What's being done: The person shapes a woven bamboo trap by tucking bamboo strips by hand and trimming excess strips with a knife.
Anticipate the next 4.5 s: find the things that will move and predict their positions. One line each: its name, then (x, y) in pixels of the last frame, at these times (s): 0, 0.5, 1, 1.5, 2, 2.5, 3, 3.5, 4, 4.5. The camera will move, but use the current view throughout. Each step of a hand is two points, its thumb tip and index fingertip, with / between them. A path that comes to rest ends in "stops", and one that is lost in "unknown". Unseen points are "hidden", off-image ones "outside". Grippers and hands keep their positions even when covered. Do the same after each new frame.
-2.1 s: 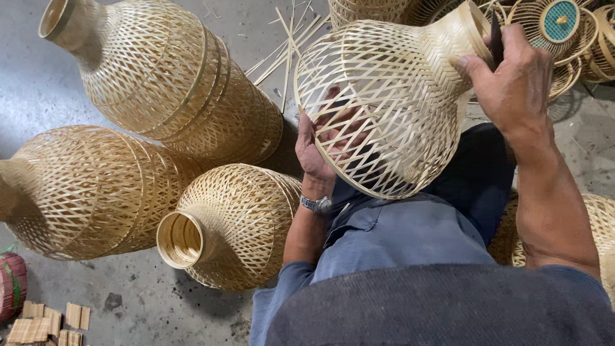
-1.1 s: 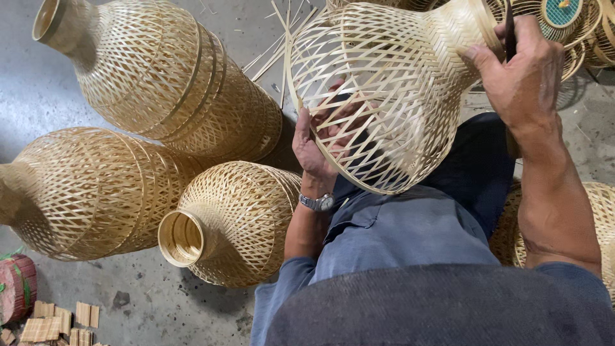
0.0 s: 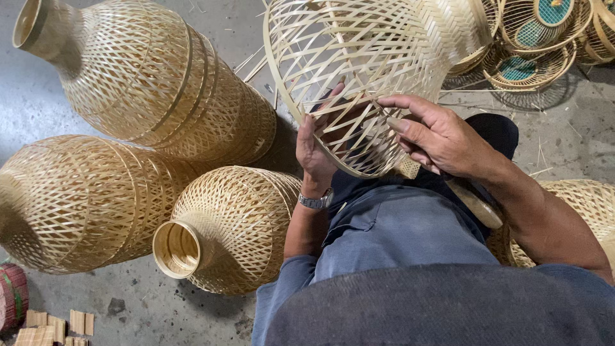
pale woven bamboo trap: (370, 67) (369, 65) (364, 64) (362, 63) (347, 81) (371, 78) (376, 76) (378, 69) (365, 57) (353, 51)
wooden-handled knife: (447, 179) (449, 179) (448, 180) (454, 179) (437, 181) (454, 178) (452, 167) (456, 177) (443, 180) (441, 181)
left hand: (306, 116)/(341, 88) (306, 117)/(338, 89) (308, 120)/(337, 93) (324, 126)/(350, 101) (322, 140)/(343, 118) (329, 115)/(350, 93) (324, 112)/(345, 84) (299, 101)/(332, 72) (305, 107)/(324, 75) (311, 115)/(334, 81)
right hand: (399, 124)/(379, 102) (398, 123)/(378, 104) (401, 124)/(380, 105) (408, 126)/(389, 108) (386, 135)/(374, 122) (403, 122)/(395, 98) (417, 119)/(415, 88) (422, 120)/(418, 82) (404, 121)/(405, 73) (402, 118)/(401, 76)

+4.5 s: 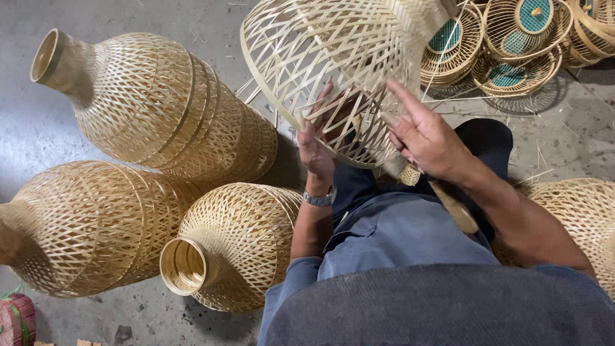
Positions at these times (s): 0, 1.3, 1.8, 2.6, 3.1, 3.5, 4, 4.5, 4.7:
pale woven bamboo trap: (341, 62) (358, 71) (361, 71) (365, 75) (370, 81) (378, 92) stops
wooden-handled knife: (432, 181) (395, 110) (416, 99) (420, 107) (406, 105) (440, 117) stops
left hand: (304, 124)/(325, 91) (287, 113)/(307, 86) (280, 113)/(302, 85) (271, 112)/(297, 84) (275, 112)/(306, 85) (283, 109)/(317, 85) (289, 107)/(327, 85) (291, 105)/(327, 85) (292, 105)/(332, 87)
right hand: (390, 122)/(388, 83) (386, 121)/(384, 75) (407, 114)/(418, 60) (402, 128)/(404, 84) (397, 114)/(386, 90) (396, 117)/(385, 104) (386, 123)/(387, 112) (387, 109)/(388, 105) (383, 112)/(389, 105)

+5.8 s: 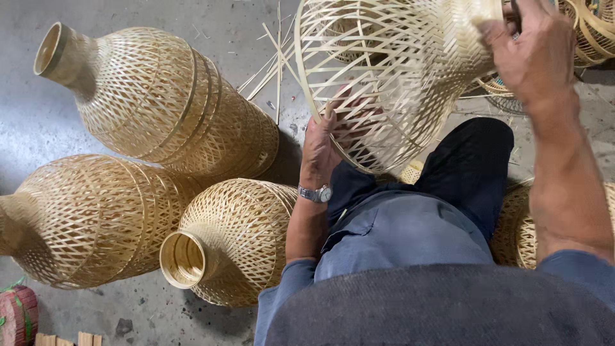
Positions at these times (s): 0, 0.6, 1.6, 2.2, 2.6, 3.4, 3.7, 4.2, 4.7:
pale woven bamboo trap: (394, 65) (360, 44) (337, 41) (325, 38) (327, 39) (337, 43) (337, 50) (346, 61) (365, 62)
wooden-handled knife: (516, 17) (436, 162) (434, 165) (432, 164) (431, 164) (428, 164) (420, 169) (441, 159) (422, 170)
left hand: (330, 114)/(345, 99) (341, 119)/(346, 97) (350, 129)/(352, 106) (356, 130)/(353, 106) (353, 131)/(354, 106) (347, 131)/(349, 108) (349, 126)/(351, 109) (302, 122)/(314, 89) (293, 112)/(310, 80)
right hand: (485, 24)/(497, 17) (408, 98)/(388, 78) (401, 103)/(382, 80) (401, 104)/(382, 80) (399, 104)/(380, 82) (393, 105)/(376, 86) (387, 110)/(376, 86) (416, 97)/(419, 60) (379, 125)/(377, 77)

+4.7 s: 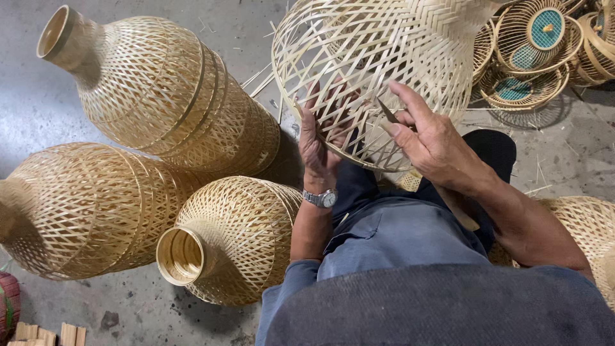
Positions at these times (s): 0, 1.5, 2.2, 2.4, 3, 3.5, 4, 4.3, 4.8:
pale woven bamboo trap: (377, 65) (347, 70) (345, 63) (336, 59) (324, 55) (319, 52) (343, 60) (343, 62) (361, 71)
wooden-handled knife: (432, 175) (430, 171) (435, 171) (431, 171) (429, 169) (426, 167) (430, 175) (421, 172) (443, 165)
left hand: (302, 111)/(320, 80) (320, 109)/(332, 80) (326, 116)/(331, 85) (330, 118)/(335, 87) (332, 120)/(335, 92) (331, 120)/(334, 92) (321, 120)/(323, 88) (322, 118)/(325, 86) (302, 112)/(312, 82)
right hand: (391, 128)/(392, 81) (384, 118)/(373, 92) (392, 116)/(374, 96) (390, 115)/(376, 95) (391, 115)/(377, 92) (393, 107)/(376, 84) (392, 114)/(376, 91) (387, 113)/(376, 89) (396, 102)/(379, 80)

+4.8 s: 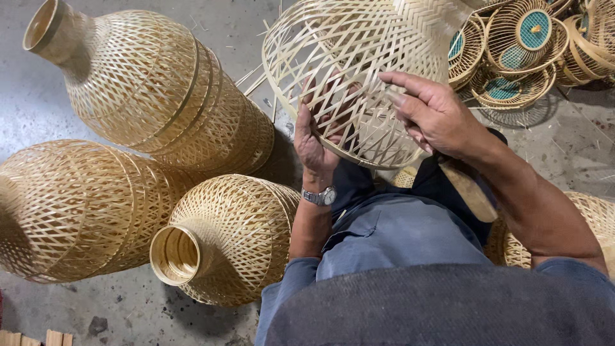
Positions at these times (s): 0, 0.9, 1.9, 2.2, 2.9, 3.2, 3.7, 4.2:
pale woven bamboo trap: (360, 67) (340, 56) (324, 50) (329, 55) (361, 68) (372, 69) (376, 64) (374, 64)
wooden-handled knife: (443, 161) (432, 168) (426, 164) (430, 131) (448, 155) (443, 163) (449, 170) (443, 175)
left hand: (301, 108)/(311, 78) (321, 116)/(326, 85) (332, 116)/(334, 91) (332, 118)/(334, 91) (332, 116)/(337, 86) (336, 112)/(342, 85) (339, 119)/(344, 91) (349, 124)/(357, 101)
right hand: (397, 98)/(380, 76) (389, 106)/(377, 87) (381, 110)/(374, 87) (380, 114)/(374, 86) (397, 107)/(388, 92) (399, 115)/(395, 86) (410, 126)/(409, 93) (403, 123)/(403, 89)

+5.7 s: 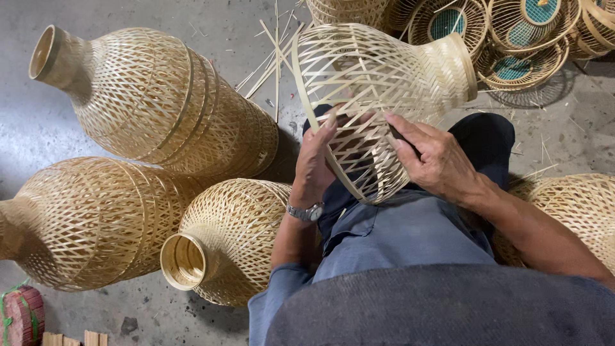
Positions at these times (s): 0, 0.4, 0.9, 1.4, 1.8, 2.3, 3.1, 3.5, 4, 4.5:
wooden-handled knife: (430, 173) (433, 181) (456, 189) (457, 188) (457, 186) (449, 196) (457, 185) (457, 185) (455, 190) (451, 194)
left hand: (332, 123)/(348, 100) (338, 127)/(353, 97) (345, 136)/(357, 108) (339, 134)/(356, 109) (343, 136)/(360, 117) (339, 139)/(357, 122) (346, 143)/(362, 122) (329, 150)/(348, 116) (331, 129)/(341, 96) (341, 135)/(350, 98)
right hand: (395, 146)/(386, 114) (398, 146)/(394, 115) (416, 127)/(399, 115) (408, 131)/(395, 113) (410, 129)/(400, 120) (407, 139)/(401, 117) (406, 134)/(395, 104) (404, 144)/(392, 115) (408, 145)/(399, 117) (405, 137)/(401, 107)

